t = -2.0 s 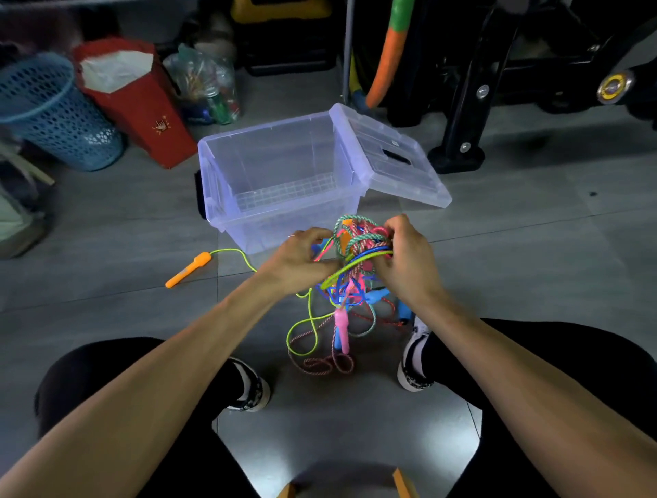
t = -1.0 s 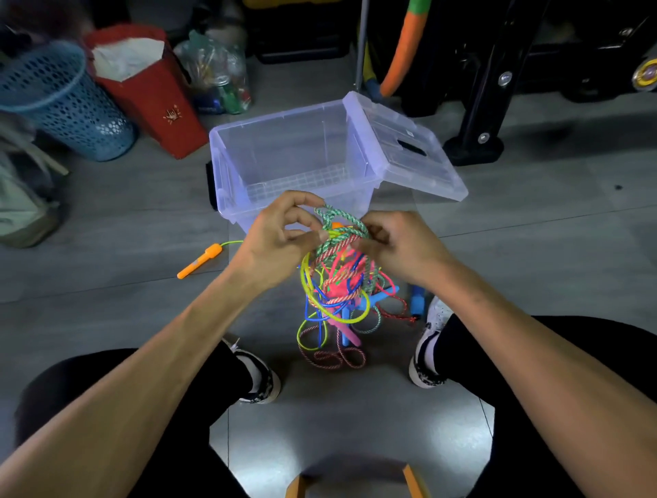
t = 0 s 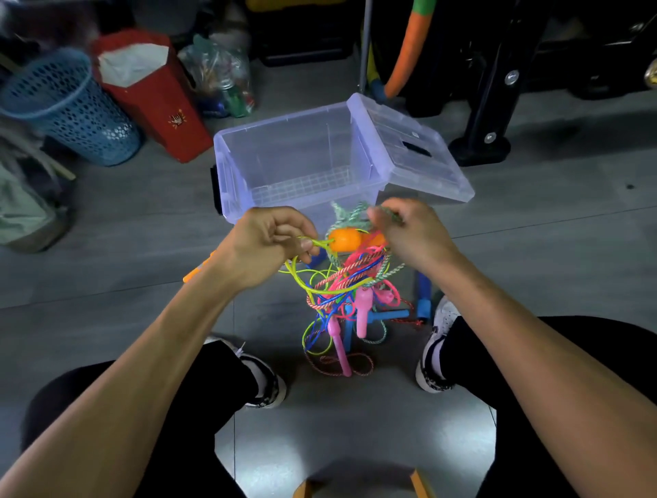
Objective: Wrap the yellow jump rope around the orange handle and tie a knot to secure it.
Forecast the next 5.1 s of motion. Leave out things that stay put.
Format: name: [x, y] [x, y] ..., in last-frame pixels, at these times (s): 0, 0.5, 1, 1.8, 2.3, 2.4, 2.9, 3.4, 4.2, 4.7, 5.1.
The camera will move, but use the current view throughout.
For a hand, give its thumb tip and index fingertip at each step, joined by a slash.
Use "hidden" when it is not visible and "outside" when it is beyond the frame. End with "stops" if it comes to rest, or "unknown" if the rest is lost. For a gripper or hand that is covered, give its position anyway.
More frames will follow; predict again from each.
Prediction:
yellow jump rope with orange handles: [339, 241] [315, 202] [322, 211] [307, 216] [334, 227] [352, 200] [302, 214] [284, 191] [286, 264] [290, 212] [327, 207]
tangled bundle of colorful jump ropes: [351, 277] [343, 279] [332, 292] [332, 292] [347, 289] [349, 284] [319, 285] [330, 286] [339, 282] stops
left hand: [306, 246]/[312, 241] [279, 205]/[281, 194] [312, 220]/[315, 209] [300, 219]/[302, 212] [252, 230]/[271, 229] [250, 234]/[262, 240] [286, 190]/[292, 217] [249, 148]/[263, 178] [314, 211]/[315, 196] [268, 212]/[277, 191] [320, 186]/[308, 221]
right hand: [370, 207]/[372, 227] [382, 249]/[391, 244] [326, 238]/[330, 229] [310, 251]/[311, 260] [359, 210]/[360, 227] [382, 198]/[379, 215] [344, 259]/[344, 238] [335, 269]/[331, 254] [312, 213]/[314, 224] [341, 227]/[352, 243] [338, 249]/[341, 248]

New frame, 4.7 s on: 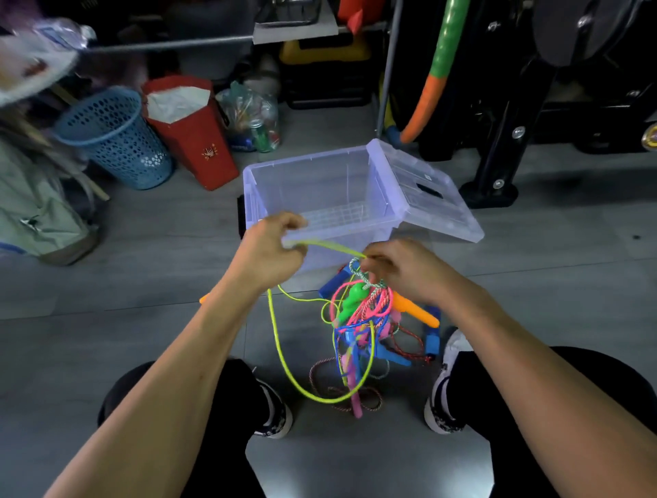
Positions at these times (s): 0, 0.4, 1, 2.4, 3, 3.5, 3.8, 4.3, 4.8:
yellow jump rope with orange handles: [318, 244] [354, 242] [341, 252] [368, 319] [358, 256] [360, 294] [346, 249] [350, 240] [350, 244]
tangled bundle of colorful jump ropes: [364, 310] [364, 311] [369, 299] [363, 299] [361, 324] [357, 322] [350, 324] [360, 314] [355, 308]
left hand: [299, 243]/[308, 225] [350, 224]/[338, 254] [316, 245]/[329, 251] [352, 248]/[359, 255] [344, 232]/[348, 240] [338, 234]/[344, 238] [324, 234]/[330, 234] [335, 228]/[340, 231] [335, 232]/[341, 237]
right hand: [363, 260]/[373, 276] [359, 280]/[362, 279] [378, 273]/[373, 278] [361, 257]/[381, 275] [387, 320]/[373, 318] [367, 288]/[375, 296] [356, 320]/[362, 323] [355, 269]/[374, 274] [369, 265]/[371, 269]

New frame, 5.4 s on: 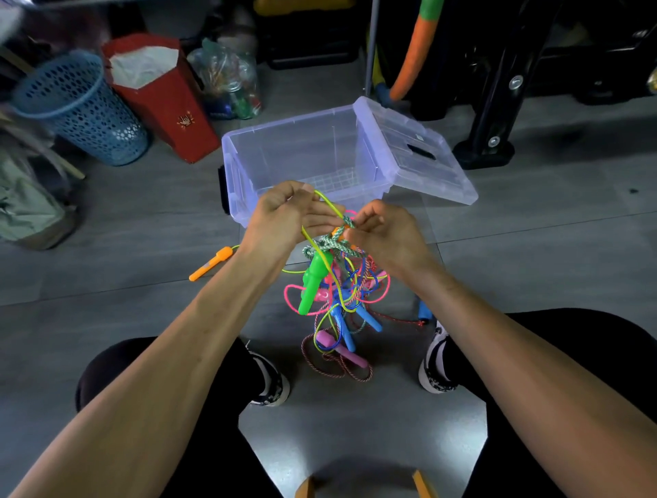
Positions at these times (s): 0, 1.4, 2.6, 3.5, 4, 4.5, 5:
yellow jump rope with orange handles: [331, 207] [327, 238] [372, 209] [380, 188] [391, 235] [276, 179] [343, 223]
tangled bundle of colorful jump ropes: [341, 279] [332, 282] [347, 305] stops
left hand: [312, 190]/[317, 198] [297, 178]/[306, 182] [308, 179]/[304, 189] [316, 201]/[319, 229] [398, 274]/[377, 274] [281, 190]/[280, 216] [350, 236]/[340, 261]
right hand: [347, 233]/[354, 227] [327, 224]/[340, 236] [355, 198]/[358, 204] [369, 257]/[373, 255] [412, 202]/[403, 207] [365, 227]/[351, 251] [347, 243]/[364, 261]

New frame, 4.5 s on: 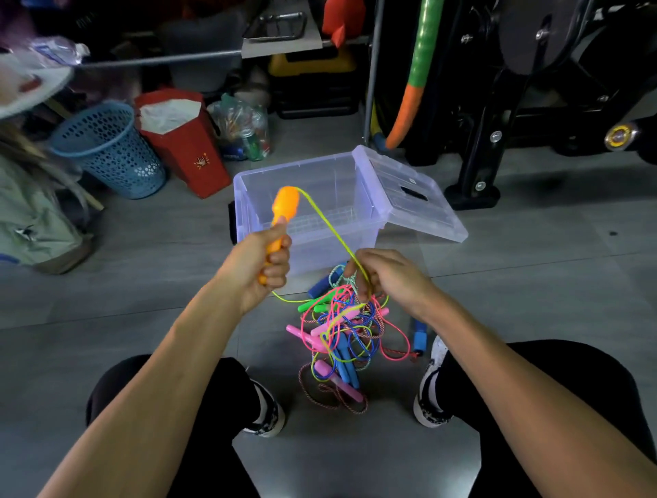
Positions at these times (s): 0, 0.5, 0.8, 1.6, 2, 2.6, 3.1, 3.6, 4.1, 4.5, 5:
yellow jump rope with orange handles: [282, 214] [338, 253] [289, 243] [282, 221] [222, 199] [254, 207] [293, 229] [234, 220] [273, 212] [242, 229] [242, 203]
left hand: [286, 223]/[284, 244] [344, 264]/[335, 286] [295, 256]/[286, 272] [291, 245]/[288, 250] [258, 220]/[248, 237] [275, 231]/[262, 255] [299, 248]/[304, 261] [256, 236]/[248, 257] [295, 232]/[296, 256] [258, 255]/[256, 274] [271, 221]/[271, 239]
right hand: [357, 256]/[345, 277] [342, 270]/[356, 286] [379, 269]/[388, 281] [355, 235]/[357, 250] [360, 265]/[371, 278] [331, 268]/[342, 283] [325, 254]/[325, 273] [352, 269]/[363, 289] [297, 227]/[316, 246] [350, 256]/[362, 278] [324, 243]/[340, 257]

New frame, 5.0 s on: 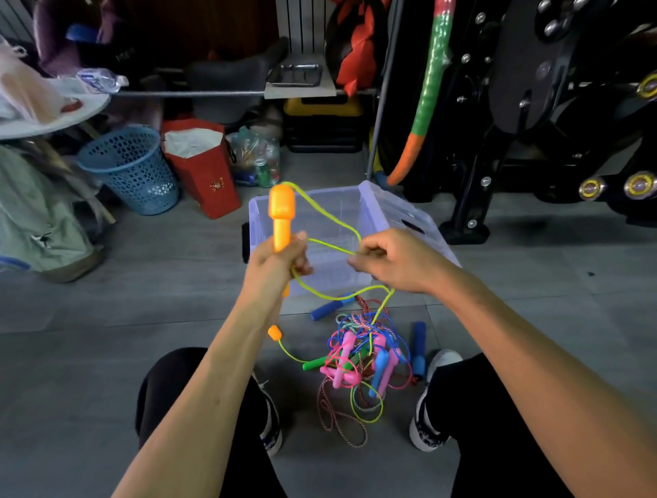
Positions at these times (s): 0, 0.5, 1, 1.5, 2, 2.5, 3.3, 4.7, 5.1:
yellow jump rope with orange handles: [282, 221] [308, 227] [329, 246] [312, 250] [284, 237] [294, 227] [277, 227] [272, 225] [328, 242]
tangled bundle of colorful jump ropes: [362, 351] [362, 351] [362, 351] [362, 351] [362, 351] [362, 351] [362, 351] [362, 351] [372, 335]
left hand: [304, 237]/[304, 253] [327, 244]/[329, 257] [338, 262]/[342, 262] [317, 265]/[312, 276] [300, 252]/[299, 263] [311, 243]/[315, 254] [300, 242]/[302, 248] [300, 234]/[303, 244] [343, 254]/[334, 277]
right hand: [348, 259]/[361, 272] [349, 253]/[355, 266] [355, 266]/[361, 288] [366, 273]/[370, 289] [371, 288]/[375, 304] [367, 283]/[380, 295] [366, 286]/[373, 302] [359, 287]/[367, 299] [345, 271]/[356, 287]

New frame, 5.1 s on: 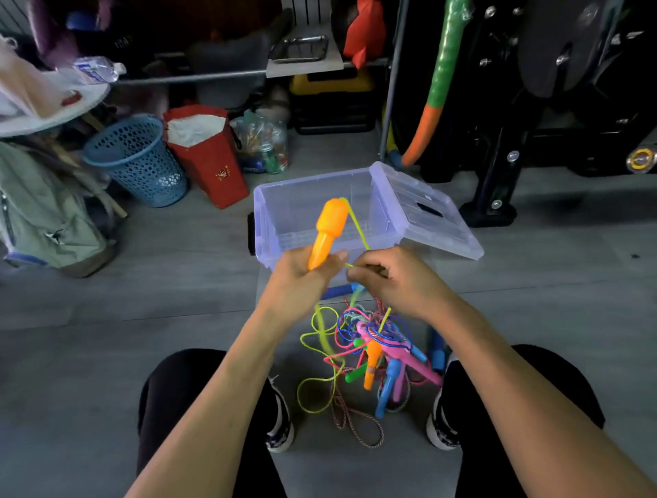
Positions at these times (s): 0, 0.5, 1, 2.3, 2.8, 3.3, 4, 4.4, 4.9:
yellow jump rope with orange handles: [326, 236] [292, 232] [337, 241] [310, 235] [259, 240] [276, 243] [307, 242] [295, 235] [350, 287]
tangled bundle of colorful jump ropes: [377, 344] [373, 332] [376, 365] [354, 379] [356, 377] [366, 377] stops
left hand: [344, 249]/[334, 276] [311, 249]/[319, 256] [347, 256]/[347, 245] [336, 257]/[336, 277] [290, 247]/[292, 259] [306, 250]/[307, 263] [334, 257]/[334, 275] [324, 258]/[327, 274] [358, 303]/[338, 320]
right hand: [347, 268]/[361, 286] [364, 269]/[377, 289] [348, 275]/[361, 291] [321, 348]/[346, 337] [349, 331]/[366, 324] [388, 325]/[390, 304] [353, 310]/[351, 314] [353, 319]/[350, 322] [395, 284]/[382, 300]

